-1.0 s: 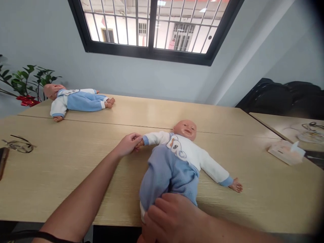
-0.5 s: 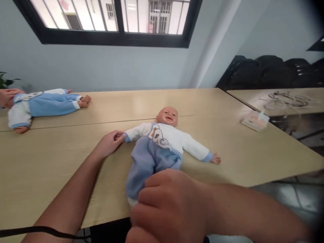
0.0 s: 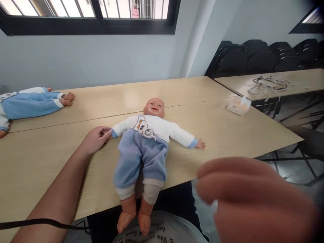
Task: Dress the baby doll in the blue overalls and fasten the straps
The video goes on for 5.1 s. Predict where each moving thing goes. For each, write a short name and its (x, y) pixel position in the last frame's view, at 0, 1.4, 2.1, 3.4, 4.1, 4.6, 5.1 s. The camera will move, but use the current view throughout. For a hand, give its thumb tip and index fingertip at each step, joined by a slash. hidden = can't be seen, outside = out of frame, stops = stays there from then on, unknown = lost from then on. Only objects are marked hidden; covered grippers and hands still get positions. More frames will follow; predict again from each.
baby doll in white top: (147, 138) (147, 138) (147, 138) (149, 140) (147, 140) (149, 140) (151, 144)
blue overalls with white bib: (142, 153) (146, 157) (148, 156) (148, 157) (146, 158) (148, 159) (148, 164)
left hand: (113, 130)/(113, 130) (154, 141)/(150, 137) (163, 130)/(167, 127) (150, 127)/(152, 129) (153, 122)/(153, 123) (163, 141)/(165, 132) (166, 147)/(170, 143)
right hand: (197, 190)/(207, 218) (168, 139)/(165, 142) (173, 131)/(170, 136) (185, 132)/(183, 130) (168, 135)/(156, 128) (170, 124)/(165, 125) (177, 126)/(177, 132)

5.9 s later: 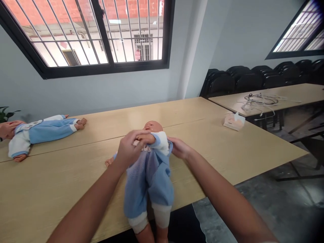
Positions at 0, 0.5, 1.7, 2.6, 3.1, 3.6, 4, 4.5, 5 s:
baby doll in white top: (149, 159) (146, 157) (154, 158) (154, 146) (152, 143) (151, 147) stops
blue overalls with white bib: (149, 174) (144, 172) (152, 173) (156, 154) (154, 153) (154, 156) stops
left hand: (147, 139)/(149, 135) (140, 133)/(141, 128) (159, 145)/(159, 139) (155, 169)/(157, 156) (139, 192)/(139, 188) (140, 203)/(143, 201) (140, 194)/(142, 200) (162, 219)/(161, 211) (170, 210)/(170, 209)
right hand: (164, 137)/(159, 138) (165, 146)/(166, 148) (171, 150)/(171, 153) (178, 142)/(173, 134) (156, 216)/(146, 210) (154, 206)/(149, 198) (146, 214)/(143, 206) (171, 190)/(166, 185) (175, 184)/(176, 189)

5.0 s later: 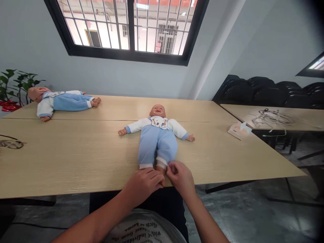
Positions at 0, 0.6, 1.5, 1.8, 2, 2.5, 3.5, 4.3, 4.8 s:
baby doll in white top: (158, 132) (158, 132) (158, 132) (159, 133) (159, 132) (158, 132) (181, 115) (206, 108) (208, 106)
blue overalls with white bib: (157, 142) (158, 141) (158, 144) (159, 144) (159, 145) (158, 144) (175, 118) (200, 109) (203, 108)
left hand: (162, 184)/(162, 183) (165, 185)/(162, 177) (150, 122)/(152, 118) (150, 121)/(152, 119) (150, 123)/(153, 119) (151, 138)/(155, 126) (139, 122)/(139, 122) unknown
right hand: (170, 167)/(170, 171) (172, 172)/(172, 179) (169, 121)/(167, 119) (168, 122)/(167, 122) (170, 120)/(168, 119) (159, 131)/(160, 120) (169, 111)/(176, 108) (195, 102)/(198, 102) (194, 110)/(197, 109)

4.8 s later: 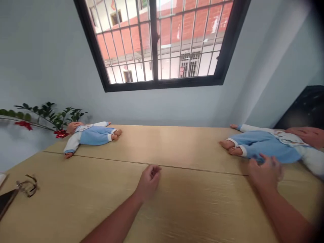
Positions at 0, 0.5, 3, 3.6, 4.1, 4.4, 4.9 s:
baby doll in white top: (89, 134) (77, 136) (165, 216) (163, 204) (163, 204) (161, 192) (164, 195)
blue overalls with white bib: (95, 136) (84, 136) outside outside outside outside outside
left hand: (157, 171)/(160, 170) (114, 142)/(110, 134) unknown

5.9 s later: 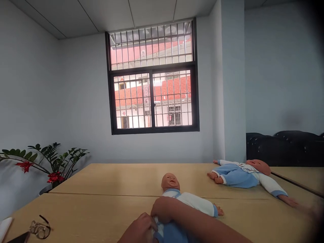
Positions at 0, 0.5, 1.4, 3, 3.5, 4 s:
baby doll in white top: (172, 211) (171, 211) (173, 213) (180, 218) (173, 216) (170, 211)
blue overalls with white bib: (172, 231) (173, 230) hidden (181, 231) (172, 230) (173, 225)
right hand: (161, 219)/(153, 221) (159, 209)/(158, 210) (159, 195)/(158, 195) (192, 205)/(193, 211) (191, 221)/(192, 216) (193, 215)/(201, 224)

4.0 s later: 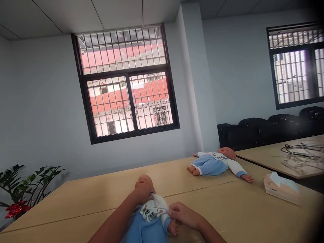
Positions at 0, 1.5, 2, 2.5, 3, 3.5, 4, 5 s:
baby doll in white top: (148, 213) (144, 218) (144, 212) (141, 212) stops
blue overalls with white bib: (147, 228) hidden hidden hidden (135, 205) (128, 191) (125, 180) outside
left hand: (153, 199)/(154, 197) (148, 207)/(150, 206) (147, 202)/(149, 197) (169, 224)/(165, 186) (131, 181)/(132, 178) (124, 163)/(125, 164) (115, 156)/(115, 158) (141, 213)/(141, 202)

